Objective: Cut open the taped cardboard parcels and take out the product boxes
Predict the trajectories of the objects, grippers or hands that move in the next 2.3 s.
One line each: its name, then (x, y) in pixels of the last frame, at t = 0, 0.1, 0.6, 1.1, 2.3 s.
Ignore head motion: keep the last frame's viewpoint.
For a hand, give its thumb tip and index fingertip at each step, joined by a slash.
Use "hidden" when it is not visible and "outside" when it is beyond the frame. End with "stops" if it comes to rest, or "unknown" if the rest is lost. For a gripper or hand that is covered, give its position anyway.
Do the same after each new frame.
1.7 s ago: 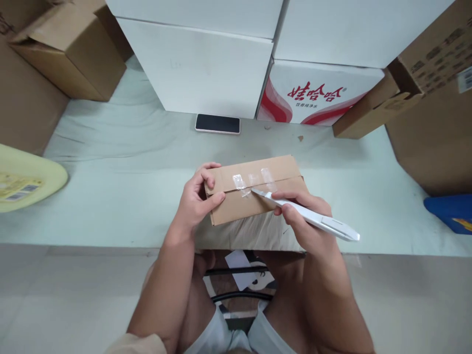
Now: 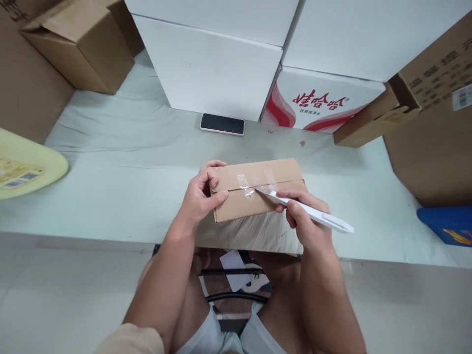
small brown cardboard parcel: (257, 189) (258, 189) (258, 189) (261, 192) (269, 211)
white utility knife: (306, 210) (307, 211) (310, 214) (354, 210) hidden
left hand: (231, 192)/(209, 189) (231, 192)/(211, 187) (229, 192)/(213, 182) (227, 193)/(212, 175) (212, 204)/(219, 205)
right hand: (285, 200)/(274, 197) (287, 199)/(275, 196) (290, 201)/(279, 198) (331, 197)/(329, 188) (317, 221)/(293, 221)

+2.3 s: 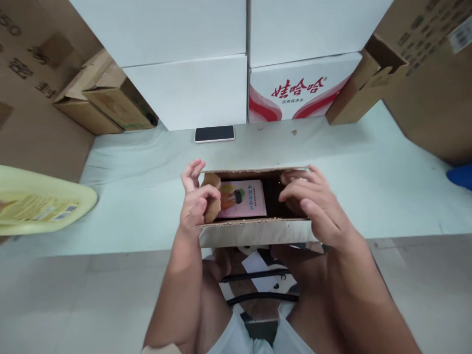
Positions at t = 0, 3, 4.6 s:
small brown cardboard parcel: (254, 200) (146, 172) (134, 188)
pink product box: (242, 199) (267, 183) (265, 84)
left hand: (198, 201)/(213, 204) (82, 198)/(80, 184) (222, 138)/(204, 85)
right hand: (299, 200)/(281, 206) (278, 176)/(295, 158) (268, 134)/(284, 83)

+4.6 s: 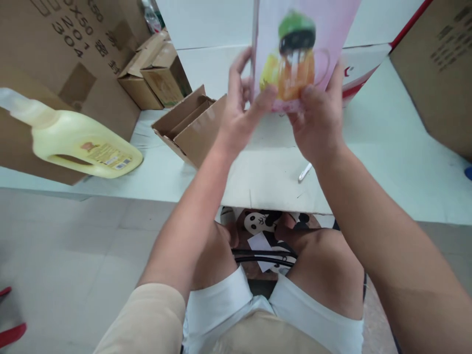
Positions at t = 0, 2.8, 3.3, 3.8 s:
small brown cardboard parcel: (193, 128) (341, 99) (402, 88) (378, 66)
left hand: (260, 93)/(253, 54) (261, 180)/(249, 189) (269, 167)/(257, 174) (267, 163)/(258, 171)
right hand: (294, 89)/(310, 57) (396, 129)/(399, 119) (439, 110)/(444, 99) (426, 66)/(403, 76)

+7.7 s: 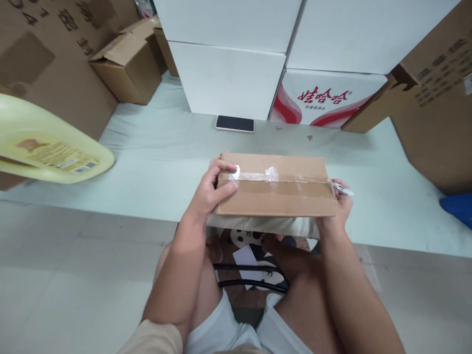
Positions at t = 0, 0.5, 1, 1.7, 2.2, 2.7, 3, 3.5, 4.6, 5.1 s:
white utility knife: (341, 189) (396, 221) (280, 208) (339, 202) (337, 202) (353, 199) (391, 201) (335, 172) hidden hidden
larger cardboard parcel with green print: (274, 185) (273, 184) (270, 181) (273, 182) (276, 183) (275, 180) (278, 181) (280, 185) (298, 190) (292, 199)
left hand: (238, 182)/(232, 172) (237, 185)/(234, 171) (240, 191)/(238, 170) (237, 187)/(237, 167) (237, 187)/(236, 168) (236, 186)/(237, 168) (236, 185)/(234, 167) (225, 177)/(224, 156) (229, 166)/(219, 168) (241, 195)/(251, 198)
right hand: (324, 184)/(333, 184) (358, 210)/(339, 198) (261, 207)/(256, 204) (313, 197)/(307, 199) (311, 198)/(305, 198) (326, 196)/(320, 195) (359, 198)/(350, 193) (317, 185)/(316, 178) (387, 207)/(360, 237) (317, 218)/(315, 226)

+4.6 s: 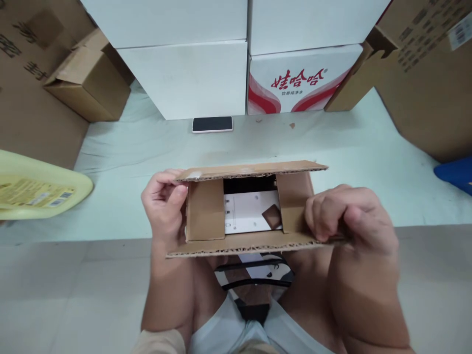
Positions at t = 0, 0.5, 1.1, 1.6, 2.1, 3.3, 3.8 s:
larger cardboard parcel with green print: (249, 208) (252, 214) (252, 206) (237, 178) (254, 182) (140, 159) (140, 159)
white chocolate-print product box: (252, 211) (252, 211) (252, 211) (226, 207) (235, 189) (298, 161) (253, 184)
left hand: (188, 184)/(182, 185) (204, 214)/(224, 209) (199, 228)/(181, 207) (192, 224)/(161, 172) (182, 201)/(172, 168) (162, 211)/(147, 195) (227, 185)/(243, 181)
right hand: (348, 214)/(330, 245) (285, 228)/(286, 235) (289, 216)/(300, 230) (260, 214)/(261, 195) (263, 191)/(250, 170) (310, 179)/(303, 164) (260, 210)/(254, 187)

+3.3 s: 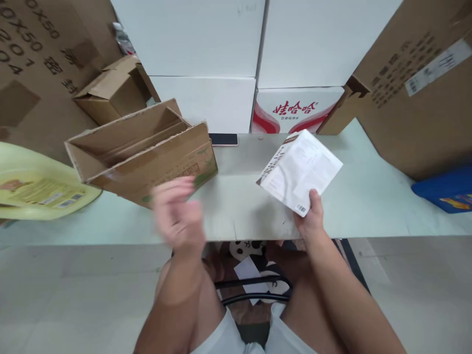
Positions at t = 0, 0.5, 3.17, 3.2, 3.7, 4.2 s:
white chocolate-print product box: (299, 172) (263, 189) hidden hidden (335, 116) (322, 110)
left hand: (194, 203)/(184, 189) (239, 189)/(251, 189) (269, 202)/(255, 208) (268, 202)/(254, 208) (265, 197)/(252, 205) (263, 198)/(255, 210)
right hand: (310, 189)/(303, 176) (267, 214)/(261, 194) unknown

